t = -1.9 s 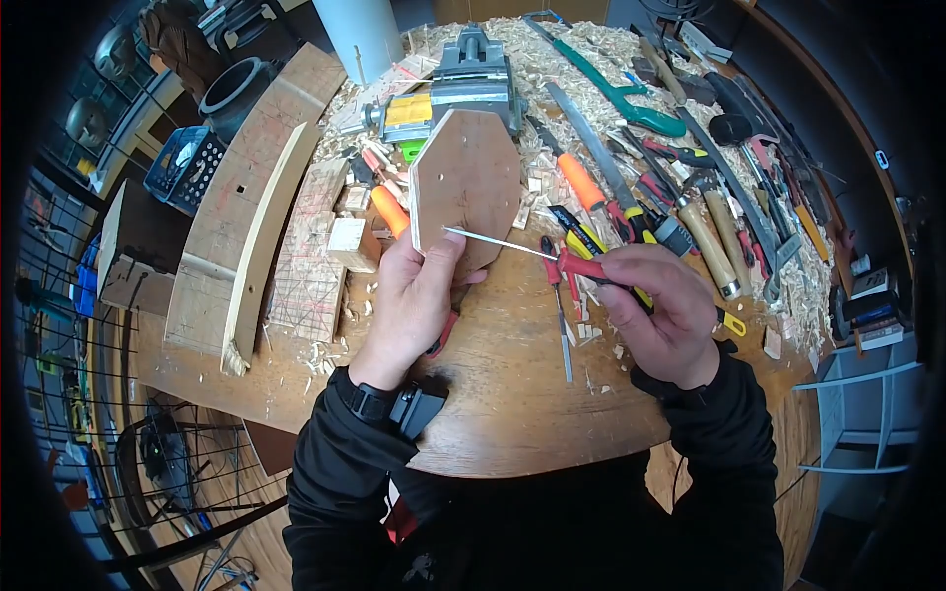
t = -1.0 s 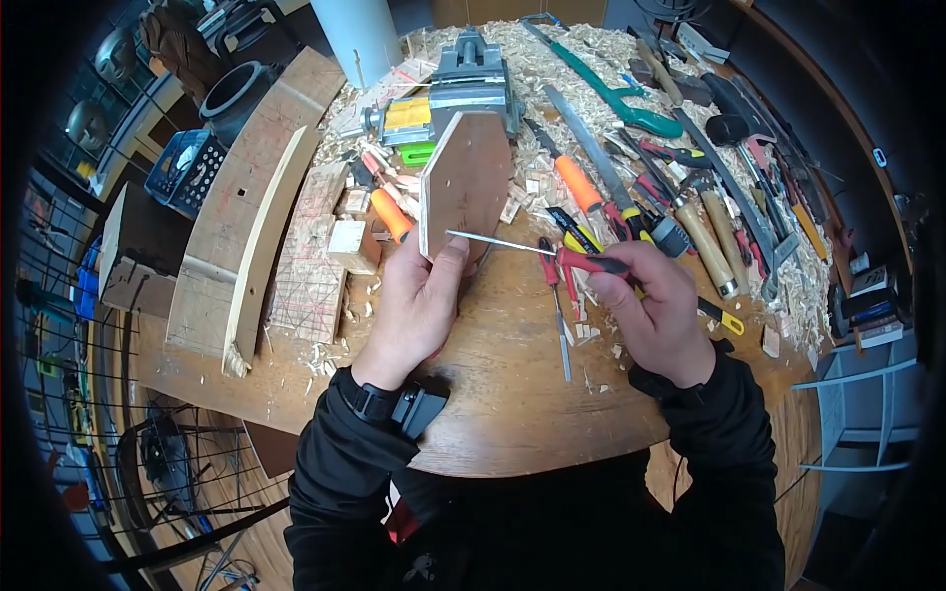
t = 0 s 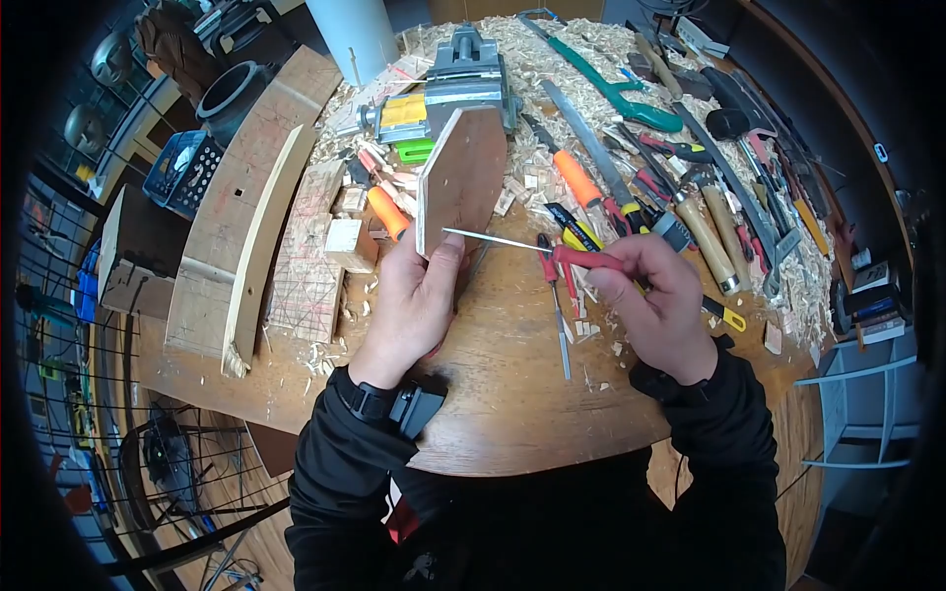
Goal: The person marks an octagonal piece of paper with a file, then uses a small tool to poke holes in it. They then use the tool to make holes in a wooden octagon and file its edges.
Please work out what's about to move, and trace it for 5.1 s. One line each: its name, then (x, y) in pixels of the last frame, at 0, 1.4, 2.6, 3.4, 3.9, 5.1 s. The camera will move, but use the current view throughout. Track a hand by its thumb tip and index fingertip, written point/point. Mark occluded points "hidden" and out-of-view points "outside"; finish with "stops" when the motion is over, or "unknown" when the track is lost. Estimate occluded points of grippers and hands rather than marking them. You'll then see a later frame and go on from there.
octagonal plywood piece with white paper backing: (463, 182) (466, 181) (483, 187) stops
red-handled needle file: (547, 250) (545, 259) (547, 288) (556, 280) stops
left hand: (455, 237)/(465, 236) (458, 244)/(467, 236) (467, 249)/(476, 232) (471, 251)/(479, 234) (473, 252)/(480, 239) (479, 257)/(484, 238)
right hand: (593, 284)/(605, 260) (589, 288)/(599, 274) (567, 329)/(580, 306) (575, 305)/(592, 297) (575, 297)/(588, 298) (578, 295)/(585, 288)

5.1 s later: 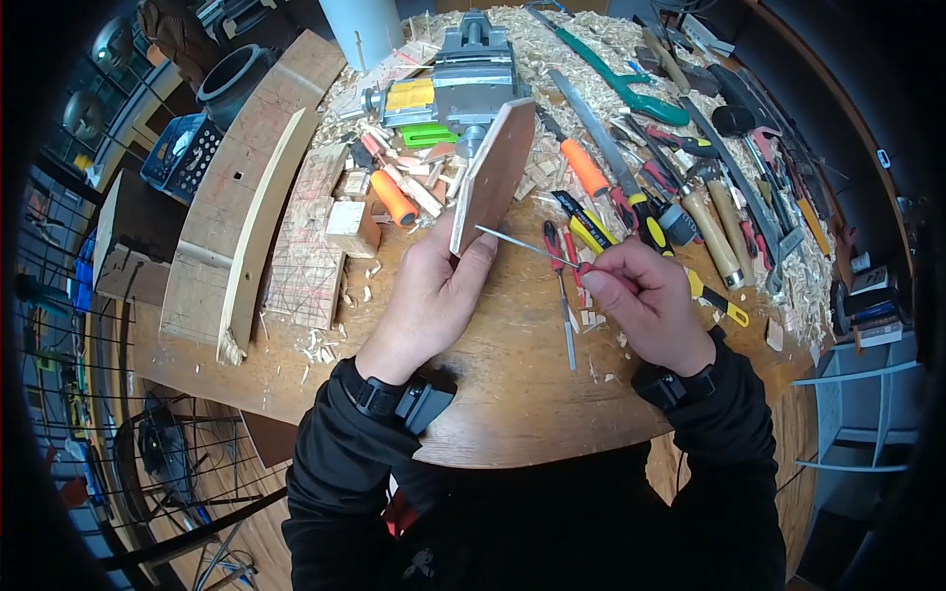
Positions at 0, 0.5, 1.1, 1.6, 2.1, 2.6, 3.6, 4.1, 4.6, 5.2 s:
octagonal plywood piece with white paper backing: (495, 173) (511, 184) (529, 199) (533, 200) (536, 199) (539, 199) (543, 210) (543, 211) (545, 214) (554, 226)
red-handled needle file: (571, 264) (575, 278) (574, 283) (574, 284) (573, 281) (573, 278) (569, 280) (569, 280) (569, 282) (568, 289)
left hand: (487, 241)/(491, 223) (497, 249)/(501, 223) (509, 261)/(508, 214) (512, 269)/(504, 223) (512, 271)/(505, 222) (515, 276)/(508, 222) (516, 286)/(510, 229) (517, 287)/(509, 231) (514, 289)/(508, 234) (522, 303)/(518, 240)
right hand: (587, 283)/(594, 276) (577, 295)/(588, 289) (573, 299)/(583, 293) (572, 296)/(582, 292) (574, 293)/(579, 293) (572, 294)/(576, 292) (569, 295)/(573, 290) (569, 297)/(574, 291) (566, 299)/(573, 293) (562, 306)/(571, 303)

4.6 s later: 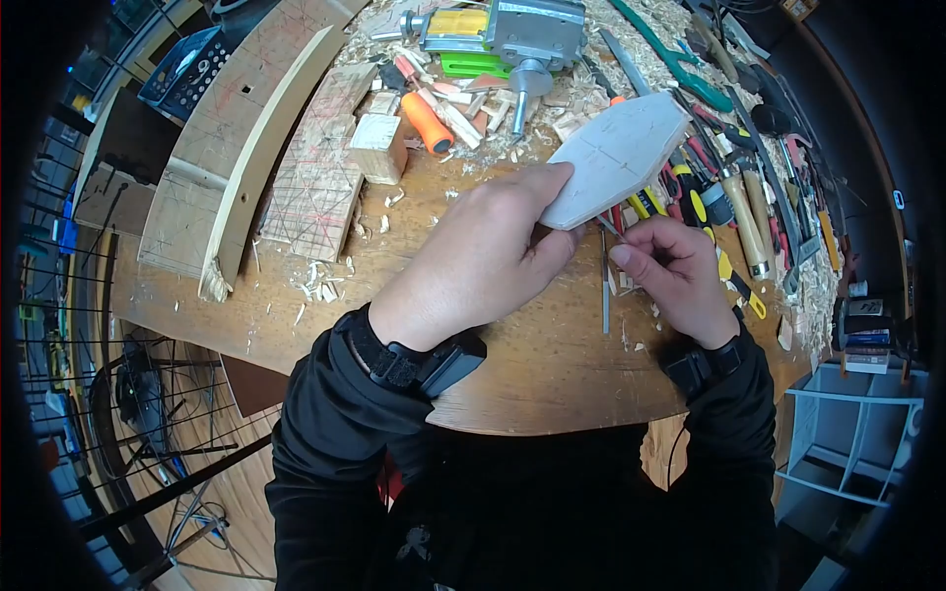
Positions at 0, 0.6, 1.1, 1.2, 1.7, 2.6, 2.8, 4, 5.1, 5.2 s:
octagonal plywood piece with white paper backing: (615, 158) (623, 172) stops
left hand: (570, 234)/(568, 174) (577, 251)/(580, 182) (576, 251)/(578, 182) (575, 250)/(579, 182) (575, 249)/(578, 180) (577, 253)/(580, 184) stops

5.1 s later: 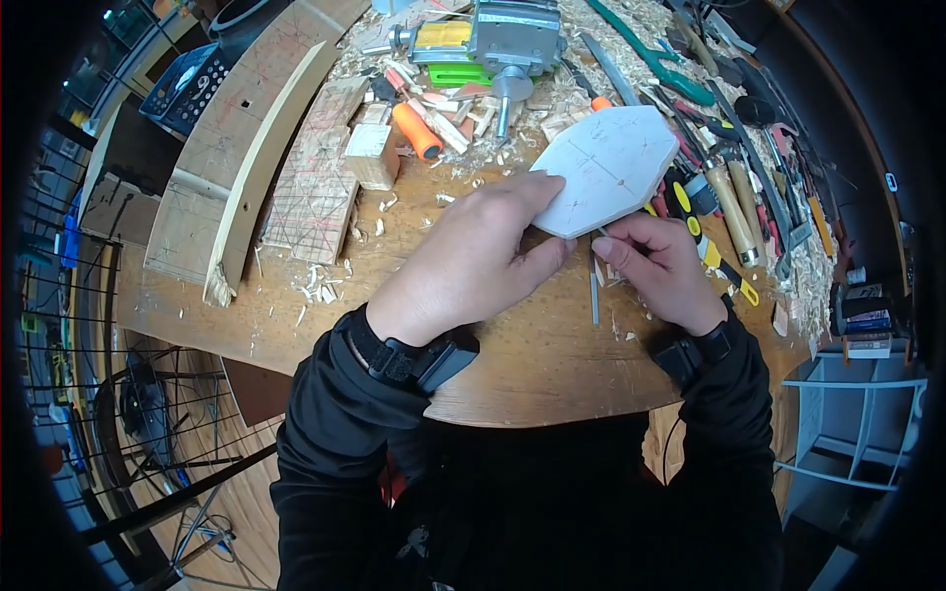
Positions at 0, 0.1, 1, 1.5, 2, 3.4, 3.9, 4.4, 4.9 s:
octagonal plywood piece with white paper backing: (603, 167) (604, 168) (603, 168) (604, 170) (605, 172) (603, 159) (598, 142) (590, 153) (562, 114)
red-handled needle file: (606, 233) (606, 234) (604, 234) (605, 235) (606, 235) (601, 223) (590, 208) (584, 218) (637, 218)
left hand: (564, 247)/(563, 183) (565, 247)/(563, 183) (567, 249)/(562, 187) (568, 251)/(560, 187) (568, 251)/(561, 189) (570, 233)/(566, 175) (559, 214)/(565, 174) (562, 201)/(561, 170) (526, 149)/(535, 156)
right hand: (601, 246)/(600, 249) (601, 246)/(600, 249) (600, 248)/(600, 248) (600, 249)/(600, 248) (599, 249)/(600, 249) (603, 237)/(595, 236) (600, 220)/(598, 227) (588, 226)/(583, 243) (636, 235)/(656, 225)

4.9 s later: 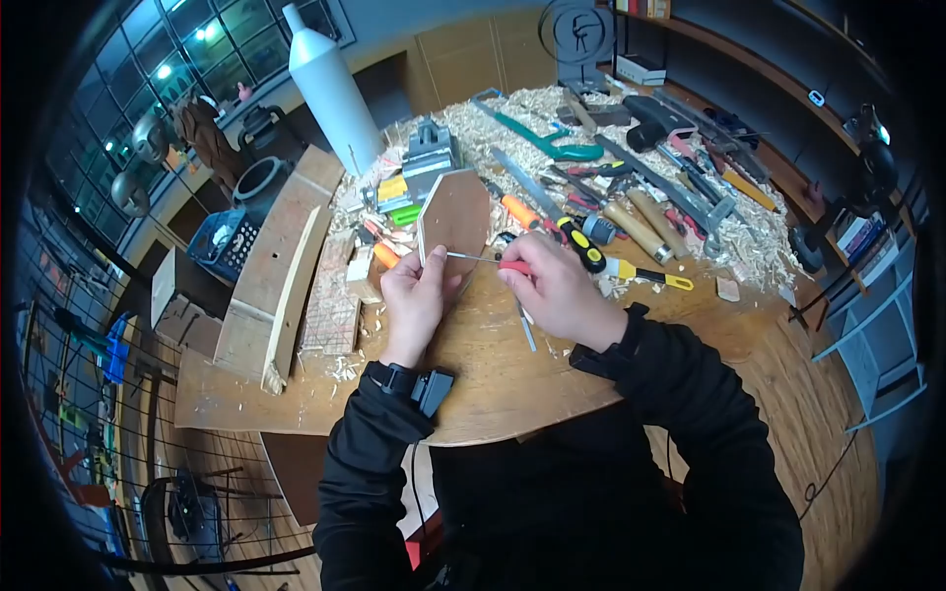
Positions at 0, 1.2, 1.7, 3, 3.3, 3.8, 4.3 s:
octagonal plywood piece with white paper backing: (455, 222) (448, 248) (438, 248) (438, 238) (445, 235) (453, 230) (453, 231)
left hand: (440, 250)/(450, 252) (437, 273)/(445, 268) (423, 273)/(431, 268) (419, 259)/(426, 245) (429, 260)/(434, 246) stops
right hand: (502, 271)/(513, 260) (504, 267)/(518, 263) (487, 266)/(506, 266) (483, 257)/(505, 245) (493, 251)/(515, 262) (503, 276)/(518, 268) (504, 280)/(512, 277)

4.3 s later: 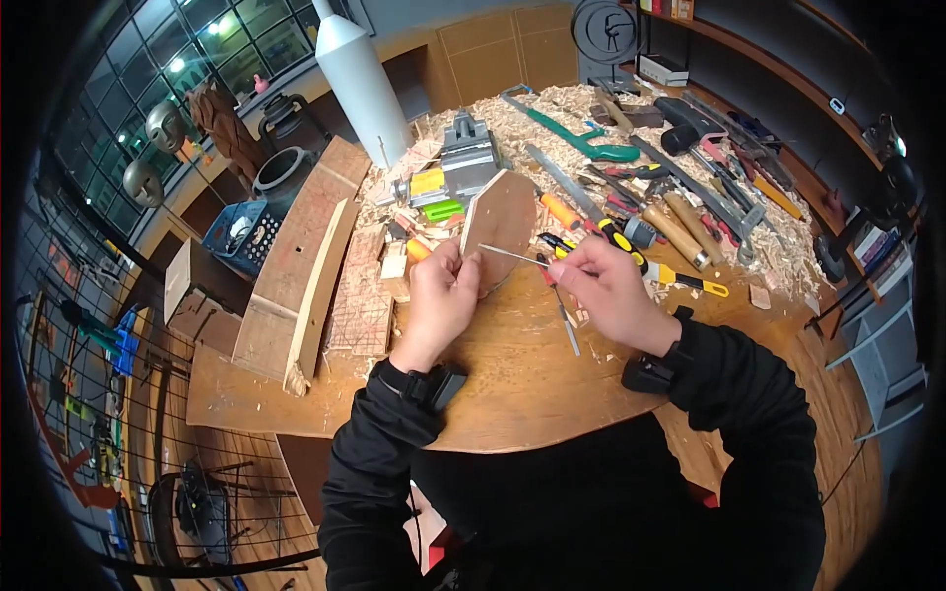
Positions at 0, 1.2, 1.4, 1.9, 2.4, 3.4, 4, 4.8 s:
octagonal plywood piece with white paper backing: (500, 229) (489, 228) (488, 228) (476, 226) (480, 225) (478, 228) (485, 229) (485, 231)
red-handled needle file: (544, 264) (532, 235) (529, 236) (527, 244) (531, 256) (551, 282) (553, 215) (557, 220)
left hand: (477, 254)/(483, 249) (460, 250)/(468, 243) (460, 250)/(466, 243) (459, 259)/(458, 248) (462, 265)/(461, 257) (455, 262)/(456, 257) (458, 262)/(457, 250) (463, 270)/(459, 250)
right hand: (556, 283)/(564, 281) (543, 240)/(548, 235) (542, 245)/(548, 240) (540, 251)/(545, 245) (538, 267)/(545, 261) (545, 286)/(545, 273) (568, 233)/(567, 221) (572, 226)/(578, 234)

